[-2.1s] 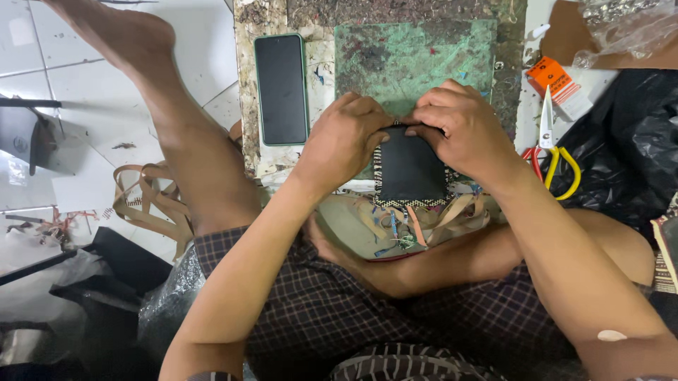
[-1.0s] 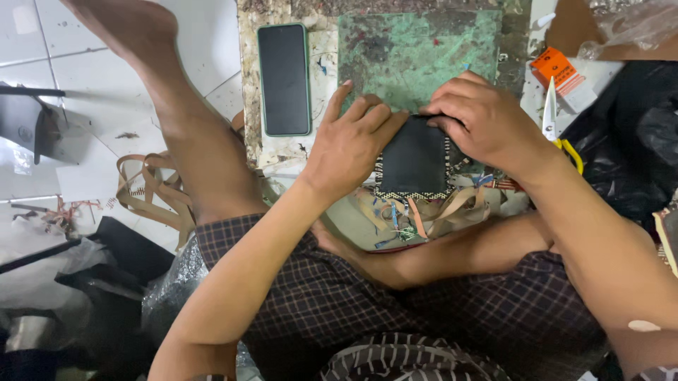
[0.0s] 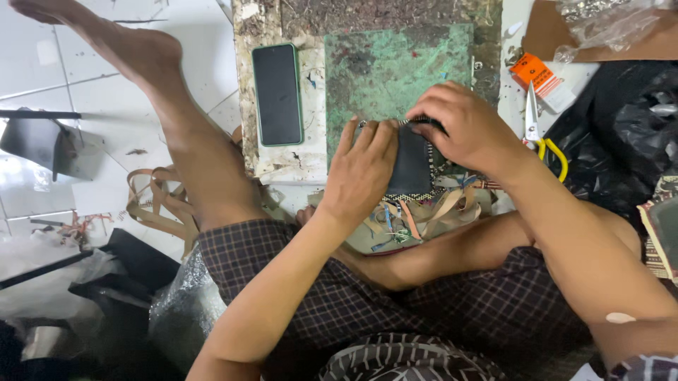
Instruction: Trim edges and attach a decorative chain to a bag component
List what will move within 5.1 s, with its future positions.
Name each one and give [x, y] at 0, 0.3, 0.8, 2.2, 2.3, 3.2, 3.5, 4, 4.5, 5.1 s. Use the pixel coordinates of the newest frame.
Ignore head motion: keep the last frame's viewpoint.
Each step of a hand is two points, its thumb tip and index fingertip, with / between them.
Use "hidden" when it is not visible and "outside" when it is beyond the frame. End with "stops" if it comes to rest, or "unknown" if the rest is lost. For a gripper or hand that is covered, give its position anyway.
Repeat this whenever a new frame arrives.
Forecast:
black fabric panel with woven patterned face and edging: [405, 161] [406, 160] [408, 161] [402, 162] [402, 160] [417, 216] [409, 224] [394, 215] [399, 228] [394, 183]
left hand: [383, 147]/[395, 126] [386, 144]/[399, 120] [387, 151]/[404, 124] [374, 159]/[378, 127] [375, 158]/[378, 127] [369, 199]/[375, 192] [369, 205]/[372, 200] [360, 192]/[359, 188] [390, 239]/[389, 209] [383, 158]/[386, 122]
right hand: [427, 120]/[411, 118] [421, 127]/[422, 120] [426, 122]/[414, 129] [424, 142]/[403, 130] [424, 141]/[401, 125] [435, 217]/[440, 160] [419, 221]/[423, 168] [405, 208]/[409, 155] [399, 222]/[397, 182] [400, 159]/[396, 143]

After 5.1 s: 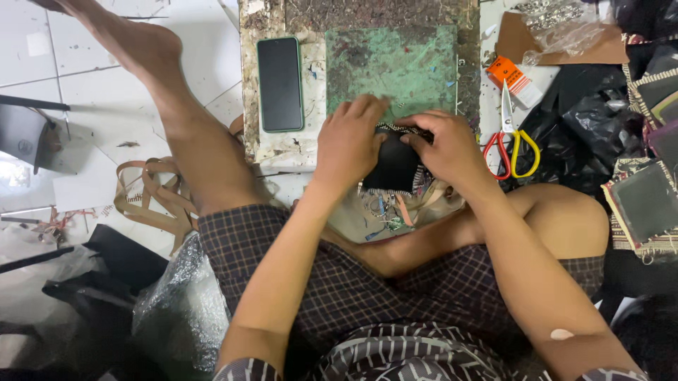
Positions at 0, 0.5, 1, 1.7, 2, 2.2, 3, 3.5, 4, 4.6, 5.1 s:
black fabric panel with woven patterned face and edging: [393, 161] [400, 147] [401, 149] [400, 150] [400, 149] [402, 149] [412, 154] stops
left hand: [382, 138]/[385, 104] [379, 130]/[380, 112] [381, 124]/[380, 121] [381, 123]/[378, 118] [379, 126]/[379, 117] [382, 124]/[385, 117] [401, 149]/[400, 116] [398, 147]/[402, 117] [401, 146]/[407, 114] [394, 151]/[409, 116] [397, 152]/[405, 121]
right hand: [398, 137]/[395, 122] [399, 118]/[400, 109] [414, 114]/[403, 119] [414, 121]/[401, 121] [410, 119]/[406, 125] [409, 117]/[407, 111] [415, 127]/[419, 117] [417, 123]/[415, 113] [431, 115]/[425, 106] [430, 124]/[424, 118] [424, 132]/[413, 116]

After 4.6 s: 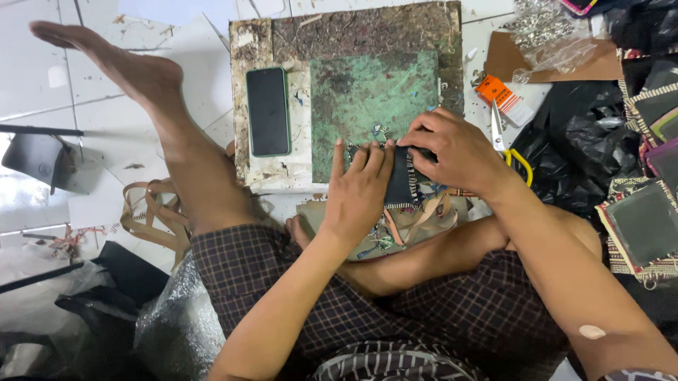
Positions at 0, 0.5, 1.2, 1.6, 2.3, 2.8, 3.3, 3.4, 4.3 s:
black fabric panel with woven patterned face and edging: [397, 177] [396, 179] [394, 183] [393, 225] [383, 241] [383, 231] [377, 234] [376, 237] [382, 251]
left hand: [377, 177]/[390, 144] [380, 178]/[387, 148] [385, 180]/[378, 160] [366, 207]/[374, 198] [366, 227]/[363, 222] [344, 213]/[354, 203] [362, 218]/[369, 213] [361, 219]/[366, 215] [366, 212]/[369, 210]
right hand: [411, 151]/[405, 145] [406, 159]/[394, 144] [406, 187]/[418, 134] [398, 216]/[402, 197] [383, 231]/[380, 216] [400, 217]/[402, 202] [390, 219]/[392, 206] [387, 221]/[390, 209] [383, 226]/[380, 210]

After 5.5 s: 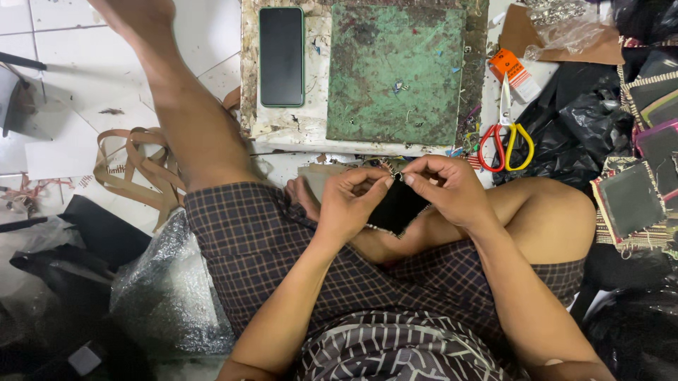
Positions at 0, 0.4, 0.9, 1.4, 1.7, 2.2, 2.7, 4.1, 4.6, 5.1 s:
black fabric panel with woven patterned face and edging: [397, 202] [392, 175] [399, 170] [413, 168] [408, 167] [402, 164] [405, 165] [414, 169] [404, 166] [403, 164]
left hand: [389, 180]/[390, 174] [381, 177]/[393, 171] [398, 185]/[403, 178] [405, 187]/[411, 183] [405, 186]/[410, 182] [410, 185]/[414, 182] [408, 188]/[412, 183] [408, 186]/[411, 183] [406, 177]/[407, 173] [406, 178]/[407, 170]
right hand: [405, 179]/[401, 176] [411, 177]/[403, 170] [412, 185]/[409, 174] [414, 183]/[413, 178] [417, 182]/[414, 177] [417, 190]/[415, 182] [408, 183]/[407, 179] [411, 185]/[412, 180] [416, 178]/[411, 173] [413, 170]/[409, 172]

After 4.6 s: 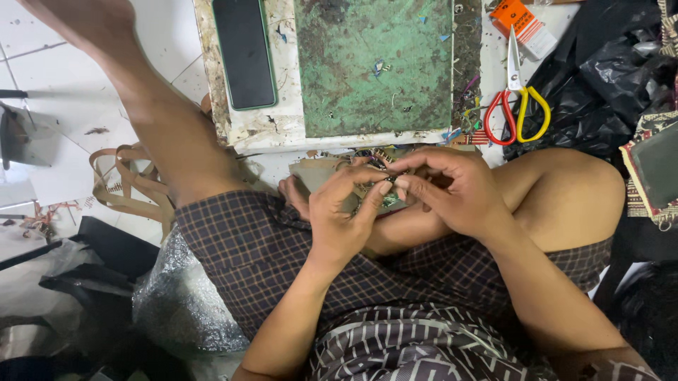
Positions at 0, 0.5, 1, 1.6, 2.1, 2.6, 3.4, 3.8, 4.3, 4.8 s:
black fabric panel with woven patterned face and edging: [386, 167] [384, 166] [382, 173] [379, 173] [396, 150] [390, 171] [377, 179] [376, 187] [383, 183] [388, 190]
left hand: [387, 182]/[388, 177] [388, 181]/[387, 174] [383, 180]/[386, 171] [379, 177]/[380, 169] [395, 192]/[372, 143] [371, 177]/[346, 138] [342, 162]/[342, 152] [340, 159]/[342, 155] [378, 178]/[383, 162] [371, 170]/[368, 164]
right hand: [400, 179]/[395, 173] [395, 171]/[392, 173] [398, 165]/[395, 170] [397, 163]/[392, 167] [383, 182]/[386, 168] [408, 159]/[422, 117] [392, 165]/[397, 130] [394, 167]/[402, 127] [407, 167]/[407, 139] [398, 179]/[393, 164]

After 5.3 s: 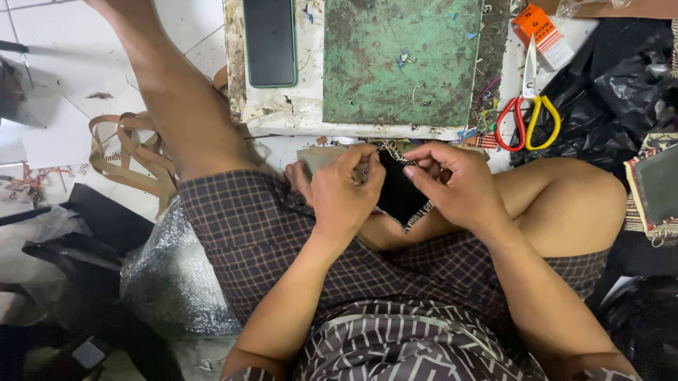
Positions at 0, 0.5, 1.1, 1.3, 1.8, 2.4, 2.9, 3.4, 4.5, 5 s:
black fabric panel with woven patterned face and edging: [400, 188] [405, 178] [405, 191] [405, 183] [397, 163] [405, 166] [408, 173] [403, 205] [398, 194] [397, 189]
left hand: [376, 161]/[378, 152] [395, 170]/[392, 151] [393, 172]/[395, 162] [391, 161]/[397, 156] [396, 167]/[400, 157] [398, 173]/[406, 168] [404, 173]/[408, 167] [400, 184]/[399, 168] [401, 189]/[405, 172] [400, 187]/[404, 176]
right hand: [410, 171]/[407, 158] [414, 153]/[410, 150] [406, 158]/[406, 156] [411, 158]/[411, 152] [409, 166]/[409, 159] [417, 181]/[416, 167] [418, 171]/[414, 167] [412, 178]/[409, 180] stops

